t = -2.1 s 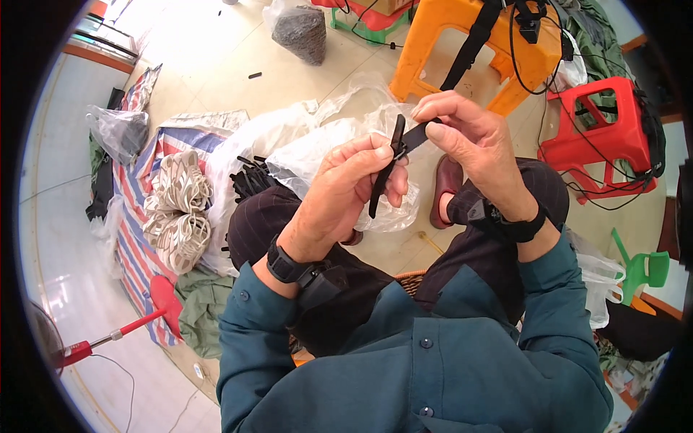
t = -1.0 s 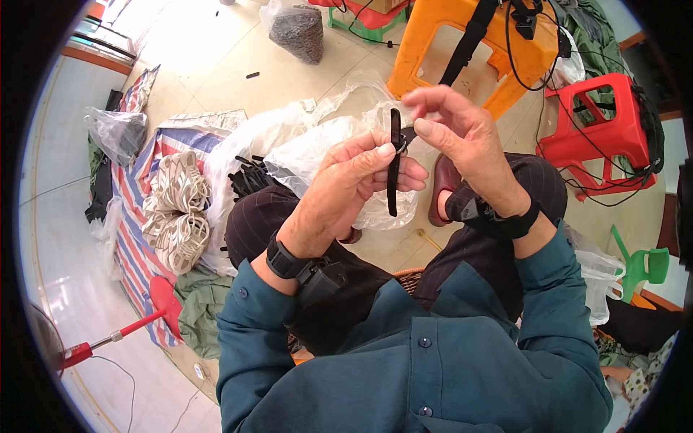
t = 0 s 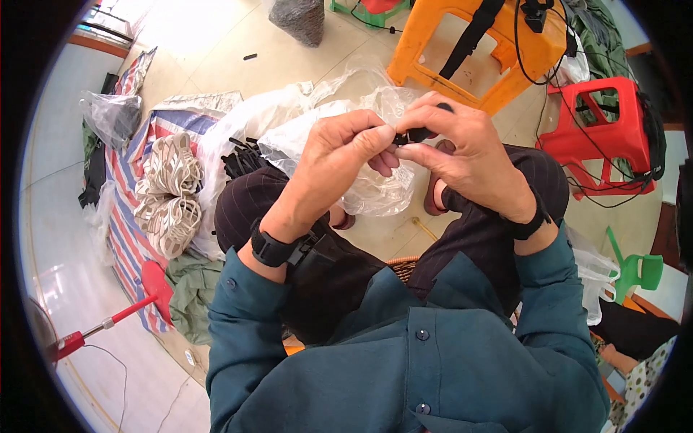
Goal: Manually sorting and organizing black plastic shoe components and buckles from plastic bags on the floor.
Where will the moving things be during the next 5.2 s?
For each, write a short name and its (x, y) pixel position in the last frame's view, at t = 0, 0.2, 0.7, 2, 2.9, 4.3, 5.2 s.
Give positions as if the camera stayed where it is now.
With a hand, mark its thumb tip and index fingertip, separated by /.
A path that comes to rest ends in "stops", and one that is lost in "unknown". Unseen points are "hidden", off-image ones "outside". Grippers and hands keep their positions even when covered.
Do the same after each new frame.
black strap with metal buckle: (409, 136) (413, 131) (414, 134) (420, 139) (431, 155) (422, 177) (420, 176)
left hand: (390, 133)/(394, 147) (377, 124)/(389, 143) (370, 125)/(383, 148) (384, 133)/(399, 154) (389, 147)/(399, 174) (389, 167)/(402, 187) (392, 175)/(401, 192)
right hand: (409, 152)/(410, 129) (407, 152)/(406, 126) (411, 150)/(413, 120) (419, 155)/(414, 121) (429, 173)/(426, 138) (423, 190)/(416, 160) (422, 190)/(417, 169)

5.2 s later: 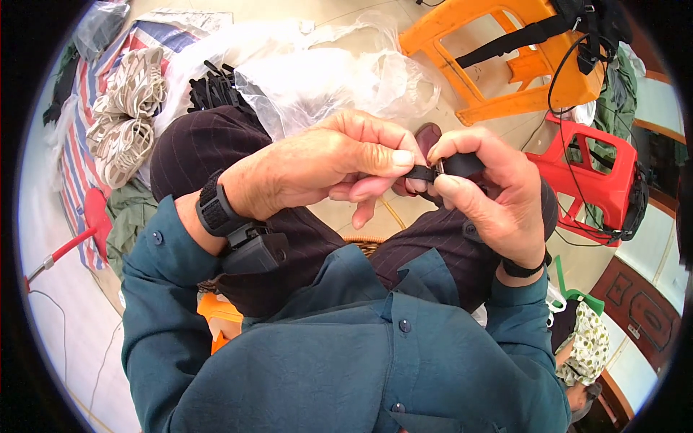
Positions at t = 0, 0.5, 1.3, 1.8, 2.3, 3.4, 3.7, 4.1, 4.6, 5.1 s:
black strap with metal buckle: (444, 168) (437, 178) (437, 175) (437, 178) (429, 184) (427, 186) (427, 182) (433, 179) (434, 180) (429, 173)
left hand: (413, 155)/(414, 178) (421, 170)/(402, 191) (412, 170)/(409, 184) (413, 173)/(406, 187) (414, 180)/(403, 195) (405, 181)/(396, 193) (401, 174)/(394, 181) (409, 176)/(402, 187) (408, 180)/(401, 189) (404, 165)/(397, 171)
right hand: (441, 184)/(441, 158) (423, 191)/(430, 162) (424, 193)/(430, 159) (422, 198)/(427, 164) (421, 201)/(419, 166) (420, 199)/(420, 168) (417, 191)/(420, 164) (424, 189)/(428, 164) stops

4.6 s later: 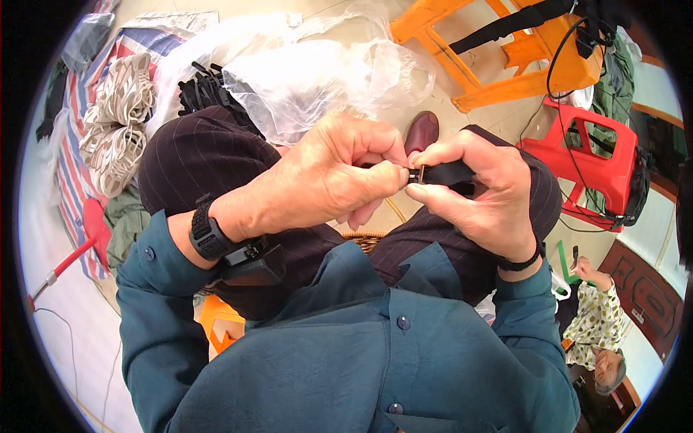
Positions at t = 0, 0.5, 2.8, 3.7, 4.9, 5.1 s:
black strap with metal buckle: (433, 174) (427, 167) (573, 281) hidden hidden hidden
black strap with metal buckle: hidden hidden (417, 153) (383, 82) (419, 204) (425, 216)
left hand: (404, 176)/(398, 185) (400, 160)/(392, 166) (374, 135)/(380, 140) (304, 72)/(333, 85) (378, 181)/(395, 165) (404, 207)/(409, 190)
right hand: (419, 186)/(427, 161) (420, 182)/(426, 158) (567, 277)/(564, 276) (373, 109)/(371, 115) (425, 203)/(364, 145) (421, 215)/(358, 165)

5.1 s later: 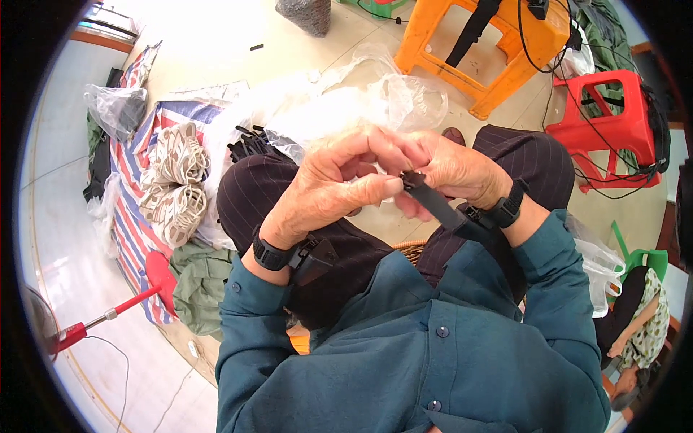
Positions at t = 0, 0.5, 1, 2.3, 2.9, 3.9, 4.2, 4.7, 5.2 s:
black strap with metal buckle: (422, 191) (403, 156) (401, 130) (393, 111) (394, 112) (386, 114) (388, 122) (391, 127) (395, 126)
left hand: (400, 184)/(403, 173) (384, 159)/(379, 147) (388, 150)/(383, 134) (391, 137)/(396, 132) (393, 128)/(394, 130) (385, 124)/(387, 128) (387, 131)/(389, 133) (386, 134)/(390, 136) (385, 138)/(392, 138)
right hand: (416, 188)/(370, 169) (384, 167)/(375, 134) (410, 129)/(398, 128) (410, 109)/(401, 108) (419, 101)/(413, 109) (416, 106)/(413, 118) (408, 120)/(405, 126) (404, 133)/(406, 140) (409, 133)/(410, 142)

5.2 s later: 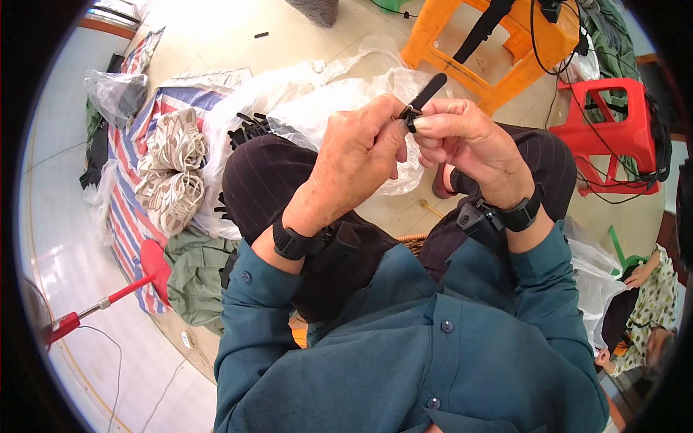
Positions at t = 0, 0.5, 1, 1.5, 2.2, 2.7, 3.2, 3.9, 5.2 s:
black strap with metal buckle: (412, 114) (413, 113) (407, 105) (408, 116) (400, 131) (412, 147) (405, 151) (408, 126) (243, 201)
left hand: (400, 125)/(407, 126) (400, 123)/(405, 124) (402, 120)/(406, 121) (404, 125)/(409, 126) (404, 131)/(409, 129) (412, 157)/(414, 157) (417, 156)/(423, 158) (403, 139)/(413, 135) (242, 217)/(234, 221)
right hand: (425, 121)/(425, 130) (424, 117)/(423, 124) (436, 106)/(429, 101) (416, 124)/(418, 112) (418, 139)/(426, 119) (438, 133)/(437, 138) (431, 131)/(432, 138) (454, 86)/(441, 90) (426, 115)/(425, 120)

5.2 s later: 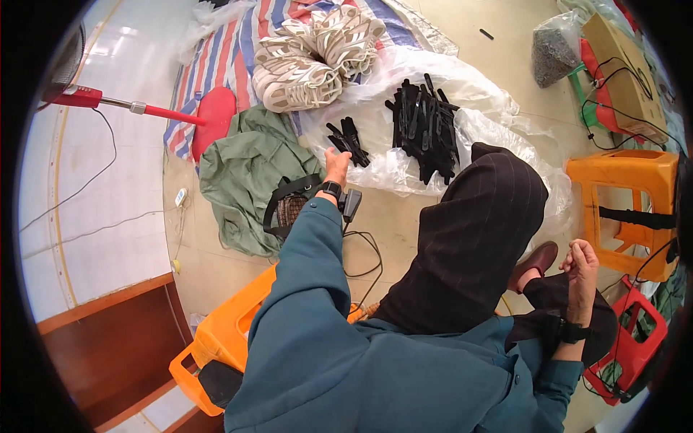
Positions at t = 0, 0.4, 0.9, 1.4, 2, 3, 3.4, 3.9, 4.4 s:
long black strap: hidden hidden hidden hidden hidden (558, 201) (589, 252) (573, 239) (574, 234)
clear plastic bag: (520, 157) (520, 157) (520, 157) (513, 184) (494, 179) (588, 292) stops
left hand: (346, 154)/(332, 149) (382, 191)/(385, 189) (425, 202)/(429, 201) (416, 181)/(421, 180) (395, 163)/(400, 162) (451, 70)/(461, 60) (603, 251)/(605, 236) (585, 236)/(582, 235) (568, 236)/(567, 232)
right hand: (576, 243)/(571, 243) (566, 243)/(560, 244) (565, 249)/(559, 251) (504, 223)/(501, 223) (486, 206)/(484, 208) (561, 197)/(561, 195) (595, 251)/(592, 242) (578, 241)/(574, 234) (594, 233)/(585, 229)

